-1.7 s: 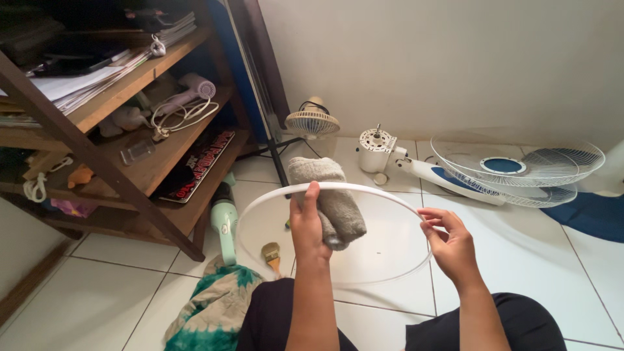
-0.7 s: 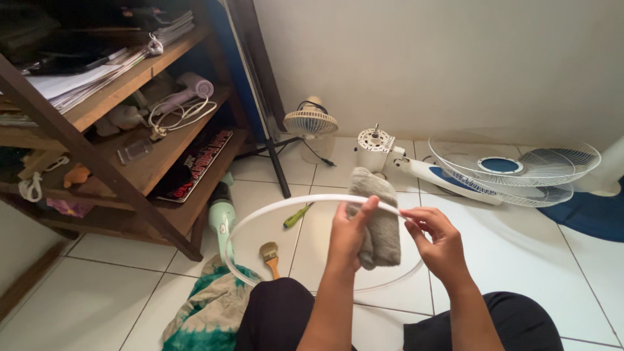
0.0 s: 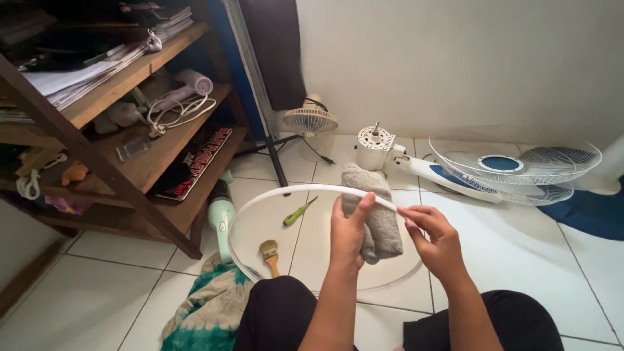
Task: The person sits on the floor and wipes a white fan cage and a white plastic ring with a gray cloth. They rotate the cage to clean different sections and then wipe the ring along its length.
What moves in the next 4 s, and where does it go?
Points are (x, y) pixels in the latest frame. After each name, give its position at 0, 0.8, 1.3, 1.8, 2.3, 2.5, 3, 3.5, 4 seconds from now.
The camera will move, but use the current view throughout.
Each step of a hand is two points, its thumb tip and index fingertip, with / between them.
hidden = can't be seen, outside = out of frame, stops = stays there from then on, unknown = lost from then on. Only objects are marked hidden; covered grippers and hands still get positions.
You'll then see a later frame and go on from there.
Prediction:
white plastic ring: (333, 188) (339, 184) (336, 190) (336, 192) (348, 191) (347, 191) (340, 189) (348, 196) (351, 191)
gray cloth: (375, 214) (335, 201) (366, 211) (375, 216) (353, 209) (347, 208) (366, 213) (395, 229) (343, 207)
left hand: (370, 196)/(364, 190) (317, 183)/(317, 176) (355, 193)/(352, 184) (368, 197)/(366, 190) (338, 190)/(338, 183) (332, 190)/(331, 182) (352, 193)/(351, 187) (391, 209)/(387, 201) (324, 188)/(323, 180)
right hand: (406, 224)/(398, 209) (417, 224)/(409, 205) (401, 221)/(397, 204) (403, 223)/(394, 206) (412, 221)/(403, 202) (412, 222)/(403, 203) (420, 223)/(410, 205) (415, 227)/(405, 210) (428, 227)/(418, 211)

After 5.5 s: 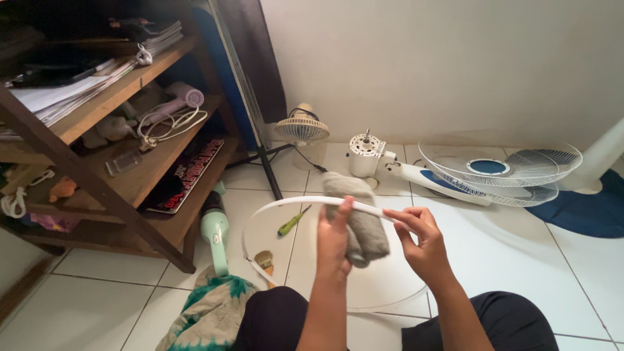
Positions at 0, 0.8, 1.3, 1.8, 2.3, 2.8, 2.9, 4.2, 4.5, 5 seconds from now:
white plastic ring: (334, 201) (336, 206) (347, 202) (343, 203) (338, 205) (340, 204) (344, 207) (342, 201) (349, 205) (345, 206)
gray cloth: (361, 220) (380, 246) (350, 220) (344, 219) (378, 234) (333, 215) (346, 219) (345, 218) (354, 220) (386, 244)
left hand: (348, 199)/(342, 193) (388, 224)/(383, 220) (332, 199)/(339, 194) (326, 198)/(328, 193) (373, 212)/(371, 208) (310, 200)/(312, 192) (327, 202)/(327, 196) (322, 197)/(329, 194) (338, 200)/(338, 194) (382, 218)/(384, 218)
right hand: (395, 227)/(386, 212) (390, 230)/(383, 213) (404, 228)/(397, 215) (410, 228)/(412, 219) (392, 229)/(390, 215) (408, 224)/(405, 214) (402, 226)/(400, 215) (405, 225)/(404, 217) (405, 224)/(404, 215) (392, 229)/(391, 215)

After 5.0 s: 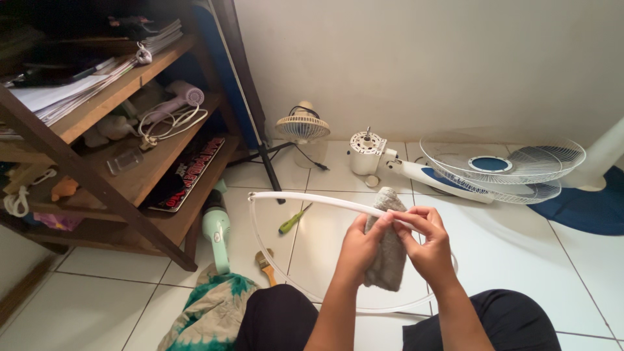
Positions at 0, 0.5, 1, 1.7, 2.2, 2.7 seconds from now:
gray cloth: (388, 242) (340, 213) (378, 229) (353, 213) (399, 244) (344, 209)
left hand: (384, 216)/(386, 216) (318, 196)/(324, 192) (366, 206)/(373, 205) (326, 194)/(332, 190) (396, 217)/(401, 219) (320, 192)/(327, 187)
right hand: (394, 227)/(393, 213) (413, 226)/(408, 212) (402, 229)/(398, 214) (402, 227)/(398, 215) (406, 226)/(392, 213) (417, 223)/(411, 215)

